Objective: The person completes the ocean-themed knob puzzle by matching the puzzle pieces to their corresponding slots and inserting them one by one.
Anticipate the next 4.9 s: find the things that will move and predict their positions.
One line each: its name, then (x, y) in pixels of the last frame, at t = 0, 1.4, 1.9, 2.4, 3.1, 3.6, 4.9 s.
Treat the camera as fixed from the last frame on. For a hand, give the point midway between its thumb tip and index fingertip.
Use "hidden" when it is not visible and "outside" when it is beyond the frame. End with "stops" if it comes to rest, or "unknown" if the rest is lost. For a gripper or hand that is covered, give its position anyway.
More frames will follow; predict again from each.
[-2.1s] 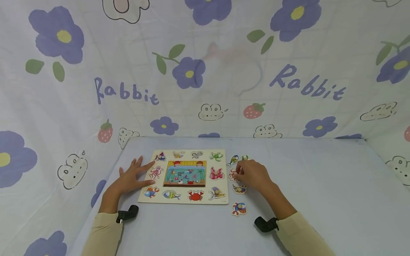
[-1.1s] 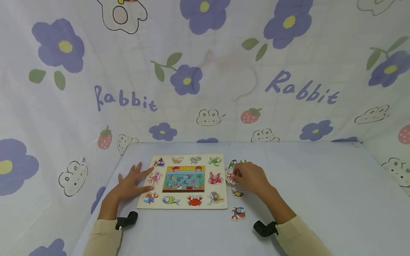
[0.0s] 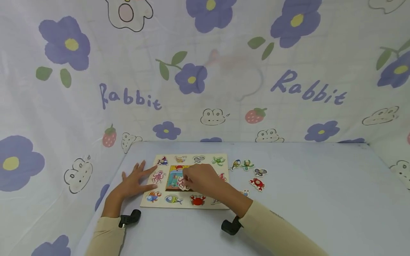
pink octopus puzzle piece: (184, 183) (157, 178) stops
right hand: (191, 178) (168, 173) (166, 173) (165, 173) (165, 174) (172, 174) (212, 181)

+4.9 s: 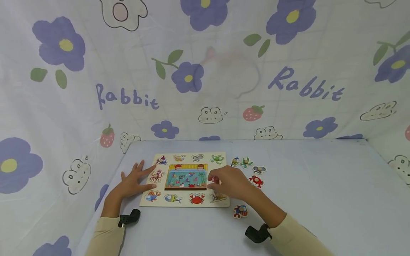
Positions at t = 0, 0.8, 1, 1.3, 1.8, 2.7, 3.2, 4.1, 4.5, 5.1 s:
red crab puzzle piece: (256, 181) (256, 181) (256, 181) (256, 181) (257, 181) (256, 184) (256, 184) (250, 180) (240, 182) (220, 189)
right hand: (211, 180) (244, 176) (249, 173) (254, 172) (255, 176) (256, 177) (256, 178) (251, 177) (241, 179) (223, 186)

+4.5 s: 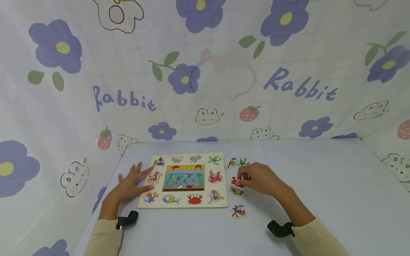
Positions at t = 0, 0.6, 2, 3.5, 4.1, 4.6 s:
red crab puzzle piece: (237, 182) (218, 190) (193, 198) stops
right hand: (238, 179) (221, 186) (198, 194) (199, 195) (216, 184) (237, 181)

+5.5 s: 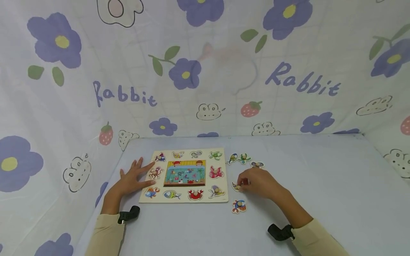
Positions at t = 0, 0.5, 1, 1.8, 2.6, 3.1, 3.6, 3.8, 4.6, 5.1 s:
yellow shrimp puzzle piece: (239, 187) (238, 183) (240, 182) (236, 179) (206, 168) (191, 161) (184, 157) (180, 156) stops
right hand: (239, 183) (240, 180) (240, 179) (237, 176) (209, 166) (195, 160) (187, 155) (185, 154) (183, 154) (182, 153)

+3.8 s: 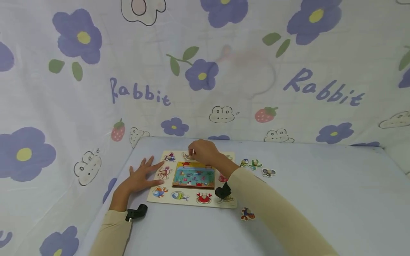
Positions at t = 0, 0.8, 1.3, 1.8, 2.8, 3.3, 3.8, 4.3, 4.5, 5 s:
blue and red hermit crab puzzle piece: (248, 214) (248, 214) (248, 214) (248, 214) (248, 214) (248, 214) (248, 214) (249, 213) (249, 214) (254, 199)
right hand: (195, 156) (193, 155) (191, 155) (192, 154) (222, 166) (239, 175) (249, 185) (250, 204) (249, 204) (255, 190)

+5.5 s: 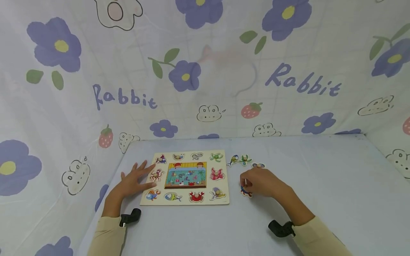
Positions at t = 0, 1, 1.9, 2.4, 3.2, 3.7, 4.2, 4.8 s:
blue and red hermit crab puzzle piece: (247, 191) (246, 190) (244, 187) (242, 184) (213, 190) (189, 195) (168, 195) (152, 195)
right hand: (244, 184) (244, 184) (243, 183) (241, 181) (215, 186) (193, 190) (174, 190) (161, 189)

